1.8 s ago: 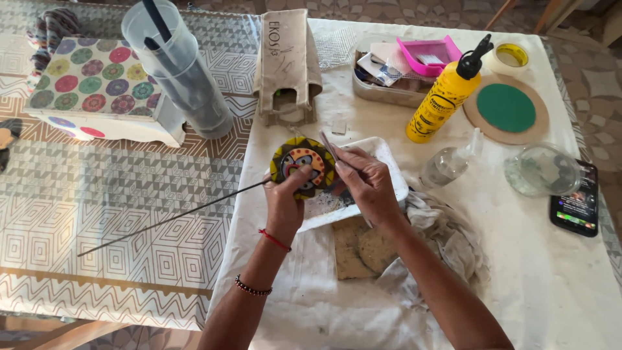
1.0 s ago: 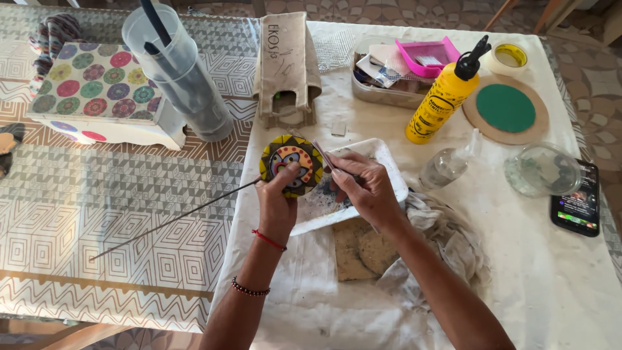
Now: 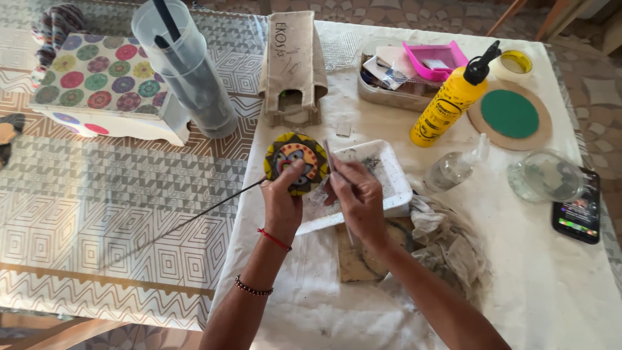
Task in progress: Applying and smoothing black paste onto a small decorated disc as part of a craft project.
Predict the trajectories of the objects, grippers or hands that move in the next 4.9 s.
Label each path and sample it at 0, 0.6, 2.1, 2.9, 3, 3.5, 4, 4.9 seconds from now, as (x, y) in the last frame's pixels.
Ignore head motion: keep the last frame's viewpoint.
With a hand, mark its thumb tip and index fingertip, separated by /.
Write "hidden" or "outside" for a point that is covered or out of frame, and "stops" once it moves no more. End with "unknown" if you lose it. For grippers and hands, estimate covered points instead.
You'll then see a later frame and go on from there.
decorated disc on a metal rod: (295, 162) (300, 165) (307, 164) (315, 171) stops
long flat sanding file: (341, 194) (343, 199) (346, 197) (358, 191) (359, 201) (358, 193) (353, 203) (345, 215)
left hand: (305, 157)/(297, 155) (311, 161)/(303, 156) (317, 162)/(309, 156) (331, 168)/(321, 161) (325, 167)/(317, 159) (328, 167)/(319, 159) (325, 169)/(316, 157) (321, 166)/(312, 158)
right hand: (332, 175)/(328, 159) (341, 184)/(335, 171) (348, 183)/(343, 166) (356, 178)/(352, 162) (357, 189)/(352, 173) (358, 178)/(354, 162) (354, 191)/(348, 172) (347, 203)/(346, 182)

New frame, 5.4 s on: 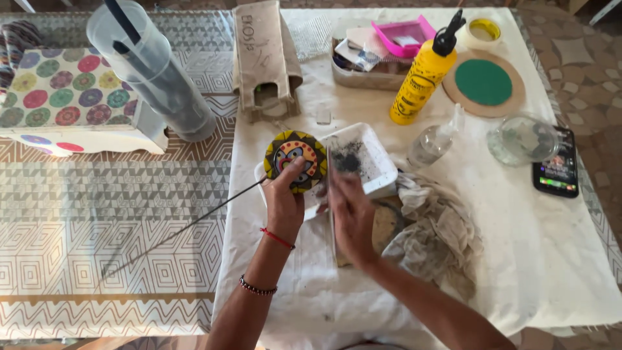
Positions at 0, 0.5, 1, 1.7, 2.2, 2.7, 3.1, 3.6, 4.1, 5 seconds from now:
long flat sanding file: (331, 202) (331, 199) (330, 215) (332, 200) (333, 205) (338, 193) (344, 182) (346, 193) (347, 198) (342, 185)
right hand: (333, 190)/(328, 171) (336, 185)/(331, 163) (329, 196)/(326, 174) (334, 188)/(330, 169) (334, 191)/(329, 171) (336, 182)/(330, 164) (340, 169)/(334, 153) (342, 179)/(334, 162) (341, 182)/(336, 163) (341, 171)/(335, 155)

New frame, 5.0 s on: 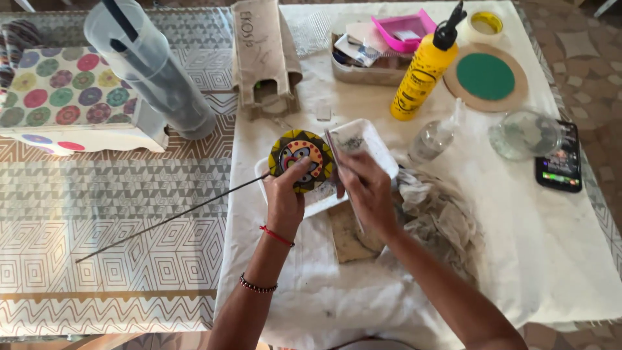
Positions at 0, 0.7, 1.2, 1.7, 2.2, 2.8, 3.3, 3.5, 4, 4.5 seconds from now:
long flat sanding file: (344, 182) (343, 199) (343, 184) (337, 208) (331, 200) (331, 195) (331, 207) (331, 203) (332, 191) (333, 203)
left hand: (314, 155)/(305, 151) (314, 150)/(307, 146) (311, 156)/(301, 149) (306, 152)/(295, 146) (307, 152)/(296, 148) (310, 153)/(300, 150) (303, 150)/(292, 149) (299, 154)/(290, 152) (308, 154)/(297, 148) (305, 151)/(295, 147)
right hand: (343, 168)/(337, 152) (339, 185)/(336, 167) (342, 167)/(337, 148) (335, 195)/(329, 177) (334, 191)/(331, 170) (332, 184)/(329, 162) (331, 196)/(327, 174) (327, 200)/(324, 180) (334, 176)/(332, 156) (334, 193)/(329, 173)

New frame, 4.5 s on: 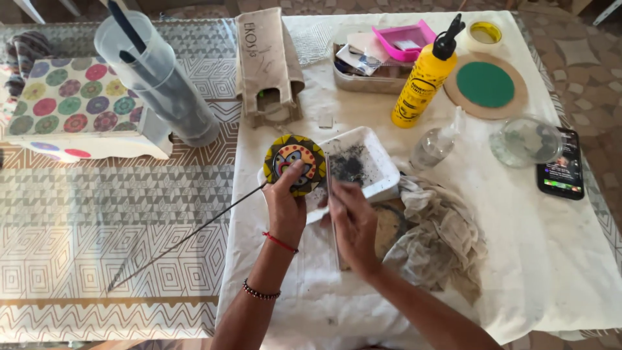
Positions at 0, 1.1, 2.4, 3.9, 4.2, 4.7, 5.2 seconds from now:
long flat sanding file: (332, 210) (357, 186) (357, 183) (373, 176) (371, 175) (368, 168) (353, 168)
right hand: (333, 199)/(328, 180) (336, 165)/(337, 161) (335, 169)/(343, 162) (342, 162)/(361, 144) (369, 160)/(360, 140) (362, 173)/(360, 152) (337, 182)/(321, 175)

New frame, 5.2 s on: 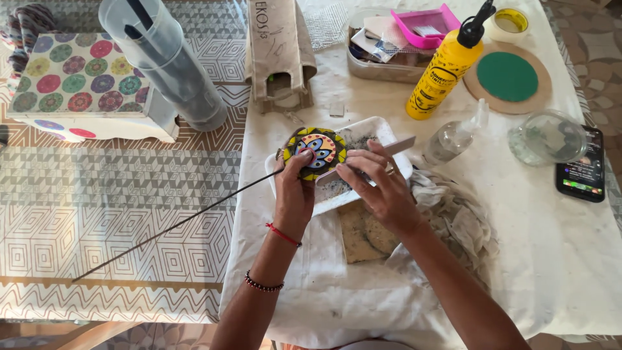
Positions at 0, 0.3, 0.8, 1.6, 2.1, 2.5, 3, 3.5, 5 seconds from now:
long flat sanding file: (367, 159) (365, 155) (377, 147) (368, 147) (358, 155) (369, 149) (358, 155) (366, 152) (352, 166)
right hand: (349, 174)/(334, 166) (350, 170)/(332, 163) (364, 162)/(351, 152) (354, 163)/(340, 157) (343, 172)/(332, 165) (353, 164)/(340, 156) (346, 174)/(329, 166) (359, 163)/(347, 154) (341, 178)/(334, 162)

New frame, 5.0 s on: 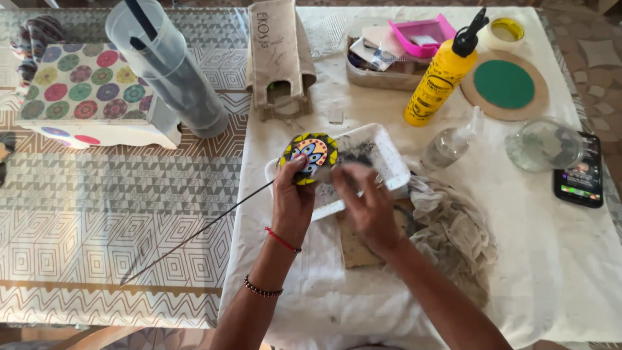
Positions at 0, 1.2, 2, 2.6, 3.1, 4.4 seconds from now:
long flat sanding file: (348, 173) (362, 159) (363, 158) (359, 161) (369, 154) (376, 155)
right hand: (338, 184)/(330, 169) (351, 171)/(340, 161) (356, 171)/(342, 161) (350, 176)/(337, 164) (355, 167)/(344, 157) (367, 161)/(361, 144)

